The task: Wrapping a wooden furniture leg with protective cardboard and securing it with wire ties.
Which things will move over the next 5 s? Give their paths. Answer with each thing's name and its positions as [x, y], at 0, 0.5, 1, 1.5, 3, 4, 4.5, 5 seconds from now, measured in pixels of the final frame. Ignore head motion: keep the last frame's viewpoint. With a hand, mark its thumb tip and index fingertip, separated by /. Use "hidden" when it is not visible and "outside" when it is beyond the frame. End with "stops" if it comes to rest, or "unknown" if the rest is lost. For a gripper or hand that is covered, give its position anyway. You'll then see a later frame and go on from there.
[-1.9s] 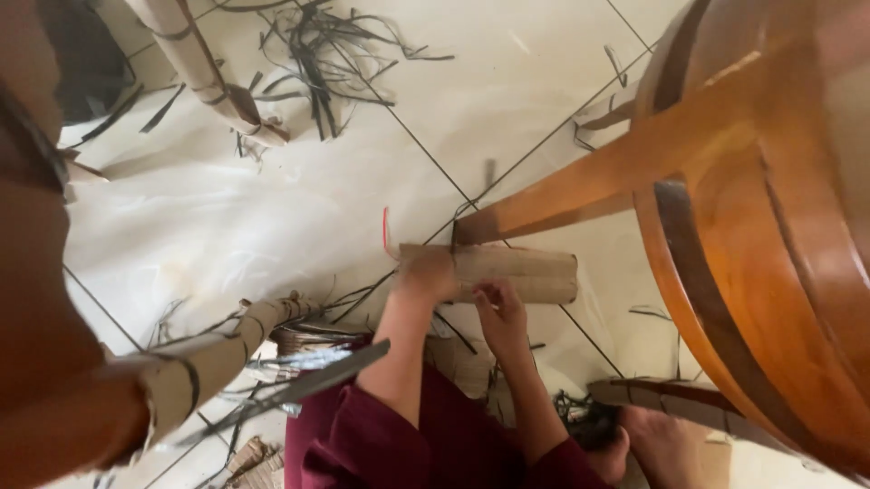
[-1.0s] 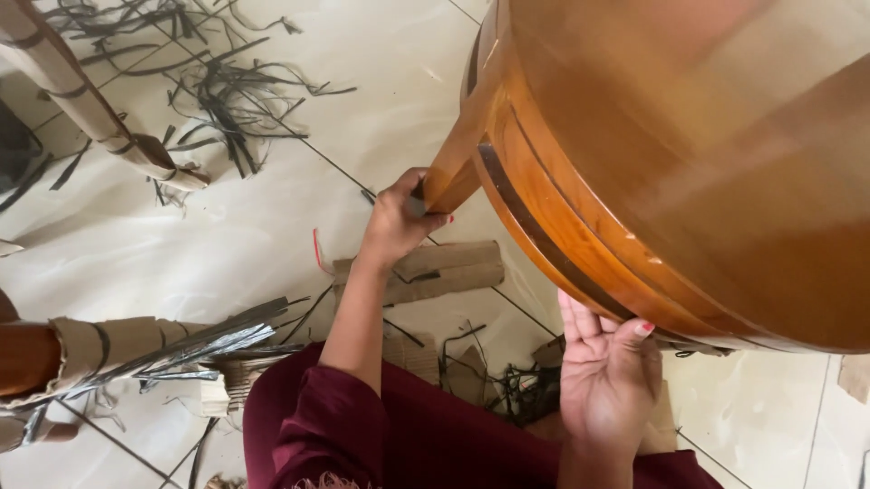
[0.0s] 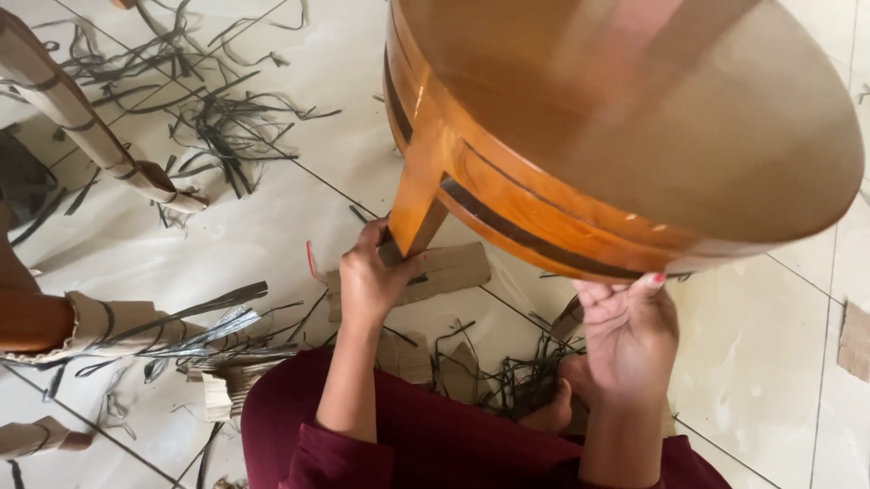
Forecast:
round wooden table: [605, 136] [608, 117] [619, 140] [610, 148] [522, 206] stops
long cardboard strip: [415, 277] [415, 277] [415, 277] [415, 277] [397, 275] [354, 295] [371, 293] [367, 264]
dark gray plastic tie: hidden hidden hidden hidden [394, 314] [420, 254] [409, 310] [430, 336]
left hand: [421, 260]/[393, 222] [458, 278]/[435, 250] [486, 299]/[462, 273] [488, 309]/[468, 284] [388, 283]/[379, 277] [397, 264]/[404, 266] [408, 295]/[391, 320] [375, 297]/[365, 298]
right hand: [659, 276]/[620, 261] [705, 255]/[726, 235] [719, 252]/[722, 206] [710, 252]/[694, 225] [410, 357]/[415, 331] [417, 317]/[421, 321] [436, 338]/[450, 371] [445, 368]/[459, 378]

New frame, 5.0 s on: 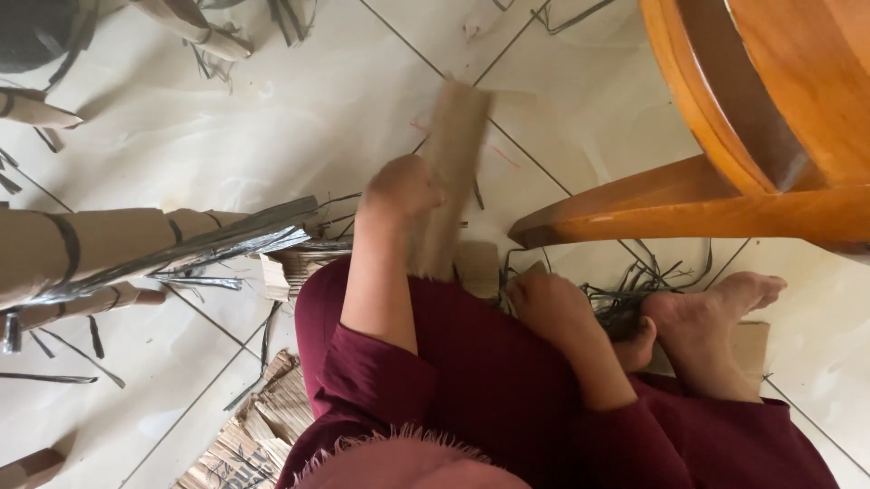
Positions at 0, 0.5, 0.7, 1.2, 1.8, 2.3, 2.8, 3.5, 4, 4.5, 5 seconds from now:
long cardboard strip: [451, 177] [435, 138] [430, 130] stops
short corrugated cardboard sheet: [476, 268] [477, 260] [480, 258] [515, 236] [552, 228] [561, 250] [595, 253] [620, 274] [709, 249] [660, 268] [616, 246]
dark gray plastic tie: [502, 254] [511, 269] [523, 268] [566, 255] [657, 238] [680, 241] [648, 232] [710, 291] [757, 335] [722, 351] [688, 320]
left hand: [442, 197]/[430, 195] [468, 210]/[472, 185] [479, 228]/[485, 207] [489, 253]/[492, 221] [482, 195]/[491, 191] [459, 195]/[487, 188] [530, 279]/[578, 213] [566, 240]/[577, 241] [504, 260]/[517, 226] [504, 262]/[501, 249] [507, 239]/[500, 236]
right hand: [513, 290]/[526, 302] [493, 269]/[502, 267] [507, 263]/[505, 257] [545, 246]/[548, 240] [614, 258]/[621, 260] [629, 307]/[628, 267] [619, 265]/[612, 261] [617, 300]/[655, 305] [701, 280]/[722, 329] [675, 306]/[694, 308] [639, 284]/[659, 288]

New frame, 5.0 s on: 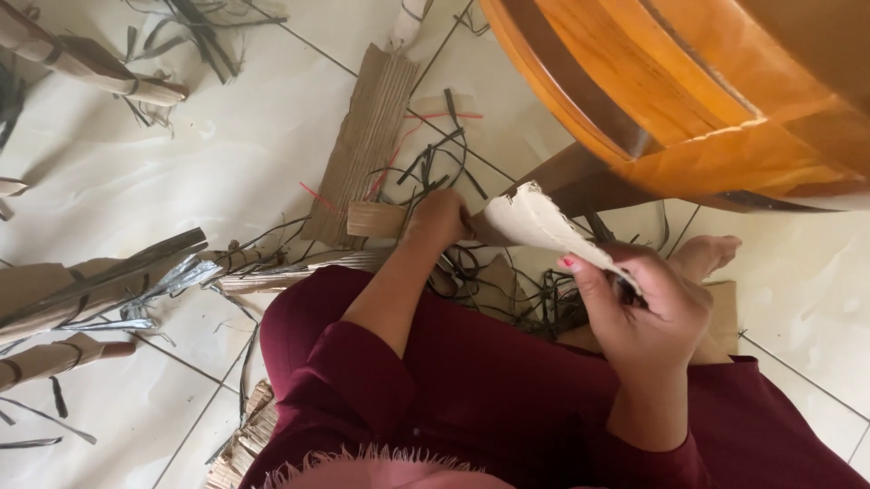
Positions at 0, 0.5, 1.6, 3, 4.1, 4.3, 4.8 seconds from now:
short corrugated cardboard sheet: [544, 228] [570, 206] [608, 196] [629, 199] [590, 195] [589, 206] [609, 192]
dark gray plastic tie: [625, 289] [623, 255] hidden [641, 256] [495, 150] [517, 184] [604, 218]
left hand: [471, 238]/[463, 236] [475, 244]/[463, 243] [600, 216]/[562, 191] [610, 218]/[586, 209] [582, 168]/[575, 143] [575, 187]/[562, 172] [603, 230]/[605, 233]
right hand: [576, 262]/[596, 263] [587, 236]/[616, 250] [686, 226]/[689, 217] [629, 255]/[664, 227] [608, 202]/[613, 225] [610, 211]/[654, 183] [620, 216]/[644, 224]

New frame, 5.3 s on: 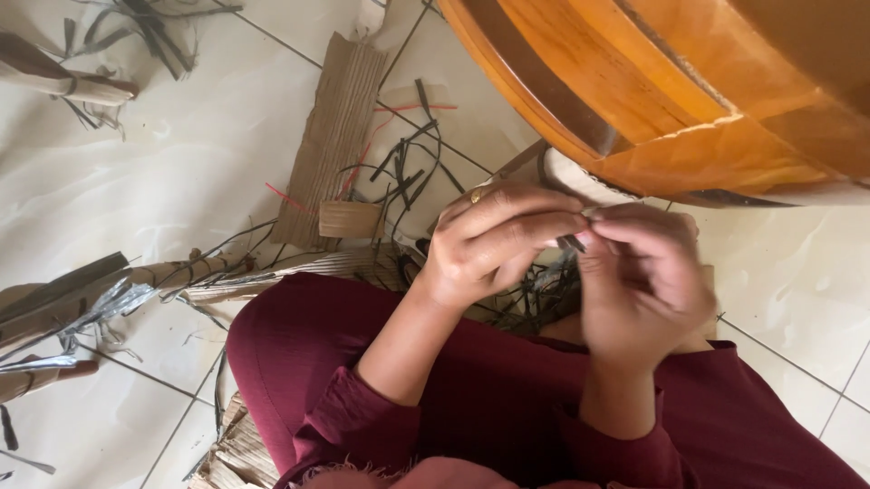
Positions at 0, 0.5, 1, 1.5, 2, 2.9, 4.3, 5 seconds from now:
dark gray plastic tie: [574, 238] [514, 218] [547, 193] [616, 222] [608, 222] [589, 213] [588, 204] [619, 214]
left hand: [558, 235]/[578, 221] [458, 214]/[476, 217] [562, 283]/[568, 284] [579, 230]/[587, 216] [571, 233]/[603, 220] [560, 189]/[590, 191] [548, 216]/[552, 208] [573, 220]/[600, 212]
right hand: [581, 228]/[600, 221] [536, 211]/[554, 200] [561, 229]/[544, 233] [608, 243]/[649, 232] [615, 252]/[632, 232] [601, 203]/[592, 209] [628, 192]/[635, 204] [612, 227]/[622, 224]

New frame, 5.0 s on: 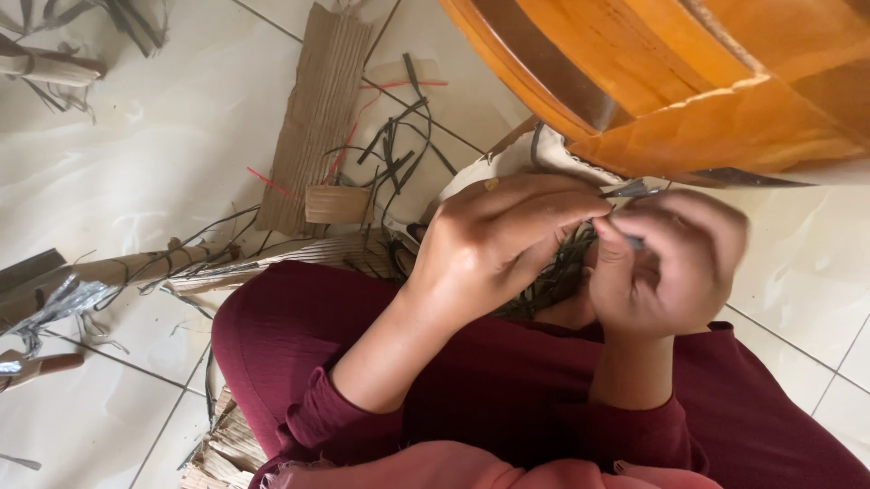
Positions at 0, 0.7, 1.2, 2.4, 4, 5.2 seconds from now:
dark gray plastic tie: [618, 201] [601, 198] [605, 207] [581, 192] [571, 181] [571, 181]
left hand: [568, 208]/[598, 200] [575, 192]/[597, 202] [585, 200]/[595, 186] [568, 213]/[540, 166] [414, 234]/[408, 224] [483, 266]/[482, 252]
right hand: [611, 215]/[622, 211] [594, 213]/[611, 214] [603, 207]/[604, 205] [587, 208]/[591, 204] [541, 298]/[532, 279] [500, 267]/[502, 267]

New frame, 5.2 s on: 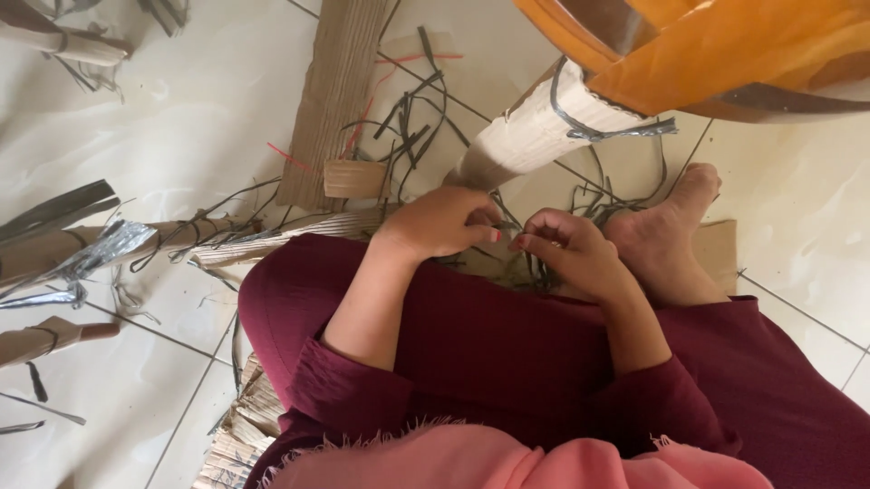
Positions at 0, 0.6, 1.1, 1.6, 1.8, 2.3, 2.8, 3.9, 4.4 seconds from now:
dark gray plastic tie: [508, 224] [510, 227] [505, 220] [488, 65] [471, 57] [511, 165] [553, 171] [545, 162] [526, 170]
left hand: [497, 233]/[495, 221] [491, 221]/[496, 235] [417, 158]/[420, 181] [472, 95]/[520, 90] [476, 89]/[518, 81] [493, 145]/[502, 142] [541, 172]/[547, 155] [532, 155]/[534, 143] [478, 134]/[483, 132]
right hand: [514, 237]/[515, 237] [527, 246]/[525, 228] [627, 227]/[626, 237] [599, 149]/[616, 188] [595, 147]/[614, 184] [574, 155]/[567, 167] [551, 179]/[550, 182] [568, 167]/[541, 173] [555, 174]/[543, 180]

